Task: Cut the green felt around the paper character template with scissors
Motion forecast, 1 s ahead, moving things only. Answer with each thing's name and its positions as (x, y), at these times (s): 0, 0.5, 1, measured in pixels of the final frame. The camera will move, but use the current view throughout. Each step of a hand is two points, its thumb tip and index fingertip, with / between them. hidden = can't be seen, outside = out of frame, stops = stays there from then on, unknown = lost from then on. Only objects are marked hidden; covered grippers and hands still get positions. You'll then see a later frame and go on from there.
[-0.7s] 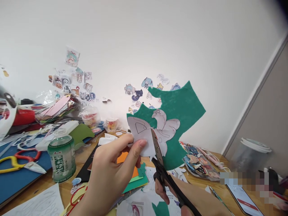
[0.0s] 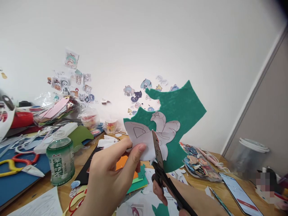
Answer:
green felt with paper character template: (166, 125) (154, 119) (146, 115)
black-handled scissors: (160, 169) (163, 165) (163, 164)
left hand: (141, 146)/(136, 168) (139, 149)/(137, 173) (142, 152)/(147, 174)
right hand: (173, 213)/(163, 201) (164, 214)/(155, 197) (158, 209)/(150, 194)

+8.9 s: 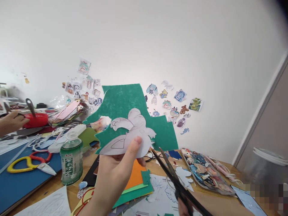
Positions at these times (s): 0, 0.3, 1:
green felt with paper character template: (130, 123) (140, 121) (161, 141)
left hand: (140, 139)/(142, 153) (153, 138)/(154, 148) (170, 156)/(168, 183)

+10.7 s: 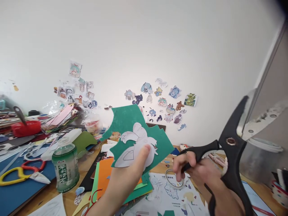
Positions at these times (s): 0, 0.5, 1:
green felt with paper character template: (134, 138) (151, 151) (147, 146)
black-handled scissors: (231, 142) (220, 155) (227, 151)
left hand: (146, 144)/(145, 139) (161, 162)/(159, 157) (159, 154)/(157, 142)
right hand: (192, 159)/(191, 168) (174, 162)/(184, 163) (179, 163)/(188, 161)

